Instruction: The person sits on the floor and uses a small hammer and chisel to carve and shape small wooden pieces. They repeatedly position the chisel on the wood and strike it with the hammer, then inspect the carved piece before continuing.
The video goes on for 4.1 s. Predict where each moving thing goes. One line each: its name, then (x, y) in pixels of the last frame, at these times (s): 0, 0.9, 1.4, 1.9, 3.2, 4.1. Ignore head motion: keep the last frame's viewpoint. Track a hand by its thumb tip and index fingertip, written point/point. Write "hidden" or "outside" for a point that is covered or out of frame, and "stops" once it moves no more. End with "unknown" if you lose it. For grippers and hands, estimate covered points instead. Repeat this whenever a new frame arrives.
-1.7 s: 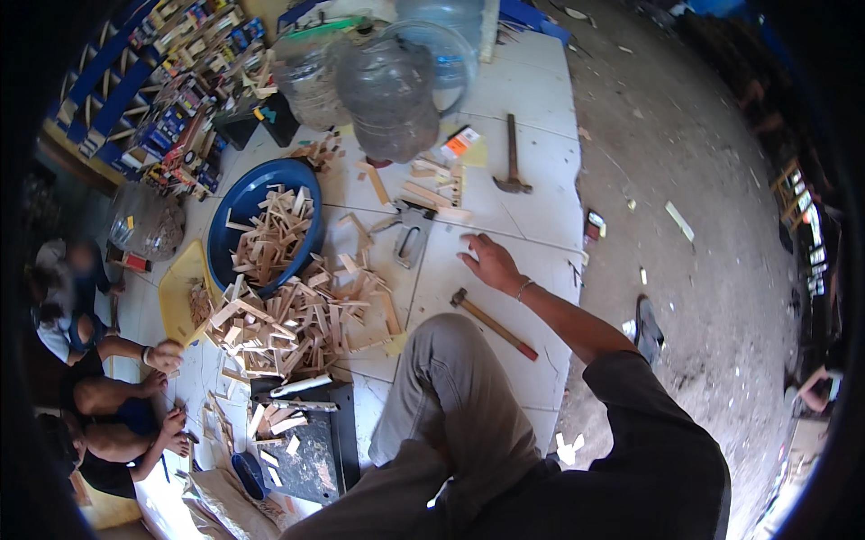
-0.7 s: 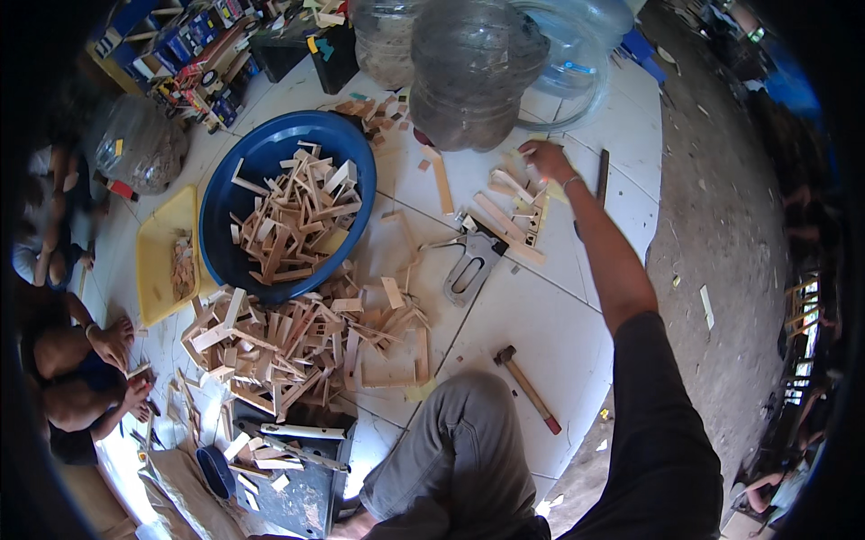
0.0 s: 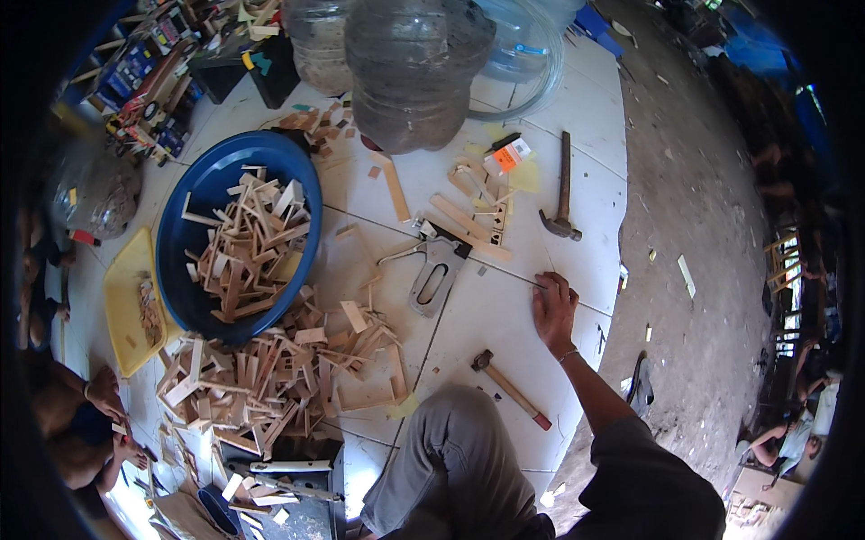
right hand: (537, 292)/(540, 279) (536, 265)/(538, 253) (424, 406)/(415, 394) outside outside/(408, 533) (377, 376)/(386, 361)

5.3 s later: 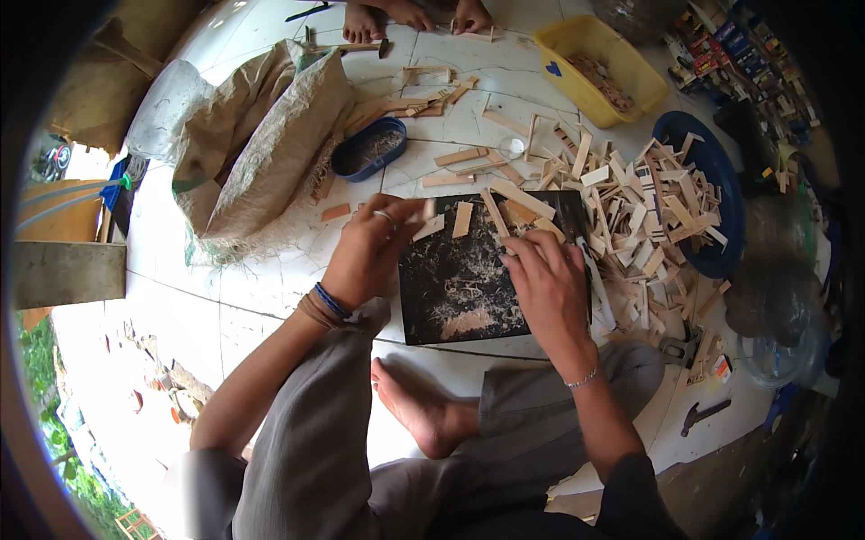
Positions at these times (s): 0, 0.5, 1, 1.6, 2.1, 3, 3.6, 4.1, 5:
small tan wooden slat: (462, 219) (424, 247) (432, 251) (450, 300) (453, 310) (498, 287) (556, 287) (488, 302) (491, 311)
small pale wooden slat: hidden (458, 240) (440, 266) (454, 302) (457, 311) (502, 290) (564, 344) (519, 317) (491, 316)
left hand: (418, 237)/(426, 211) (421, 261)/(422, 214) (429, 274)/(437, 253) (442, 303)/(456, 289) (444, 311)/(458, 296) (487, 281)/(504, 261) (541, 295)/(568, 275) (476, 324)/(493, 293) (474, 322)/(485, 296)
right hand: (510, 261)/(509, 243) (473, 253)/(472, 241) (453, 290)/(450, 267) (448, 332)/(453, 266) (455, 333)/(453, 276) (497, 307)/(506, 284) (552, 355)/(568, 332) (524, 325)/(516, 311) (493, 317)/(496, 303)

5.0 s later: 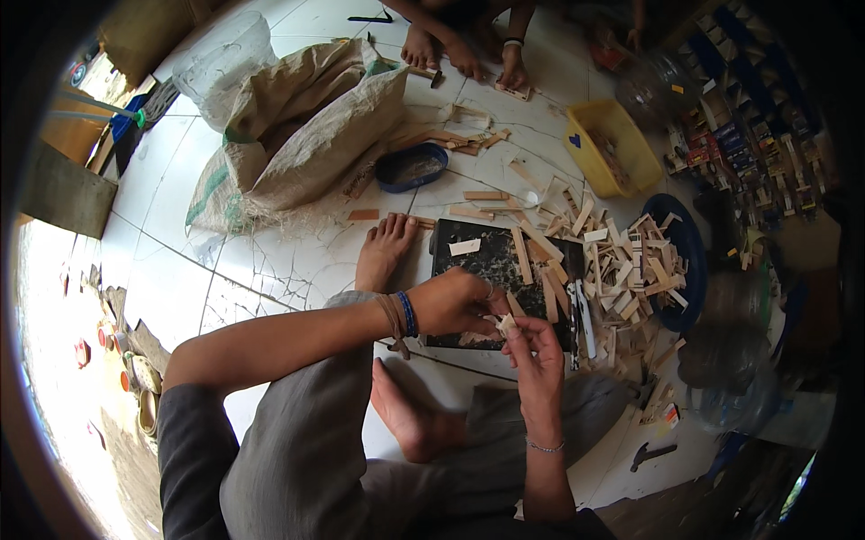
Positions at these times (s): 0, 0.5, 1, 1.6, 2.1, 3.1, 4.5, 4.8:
small blue oval tub: (411, 167) (411, 167) (411, 167) (417, 187) stops
left hand: (493, 332)/(504, 312) (496, 333)/(507, 314) (477, 272)/(473, 253) (391, 213)/(401, 206) (419, 194)/(422, 193) (412, 196)/(411, 190) (484, 337)/(495, 330) (476, 337)/(500, 331)

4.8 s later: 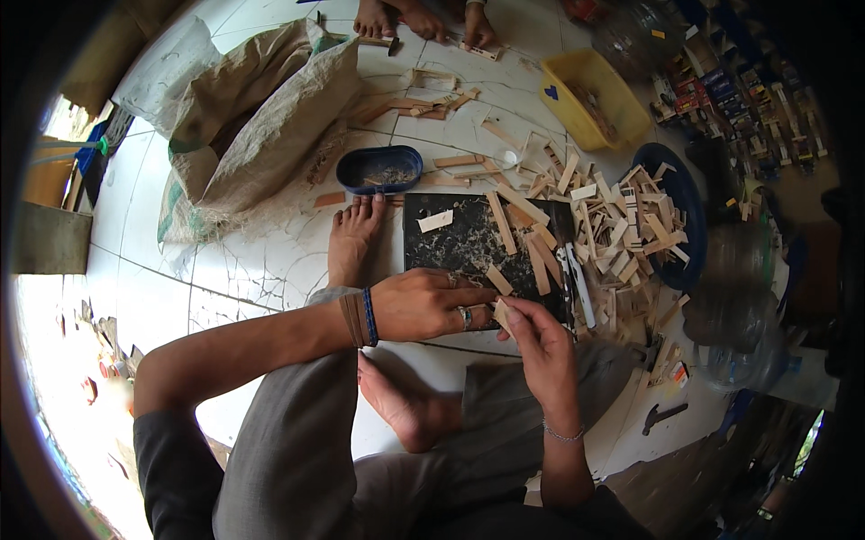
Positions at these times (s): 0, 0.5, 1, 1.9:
left hand: (459, 320)/(485, 311) (461, 321)/(487, 314) (458, 321)/(483, 313) (463, 314)/(466, 303)

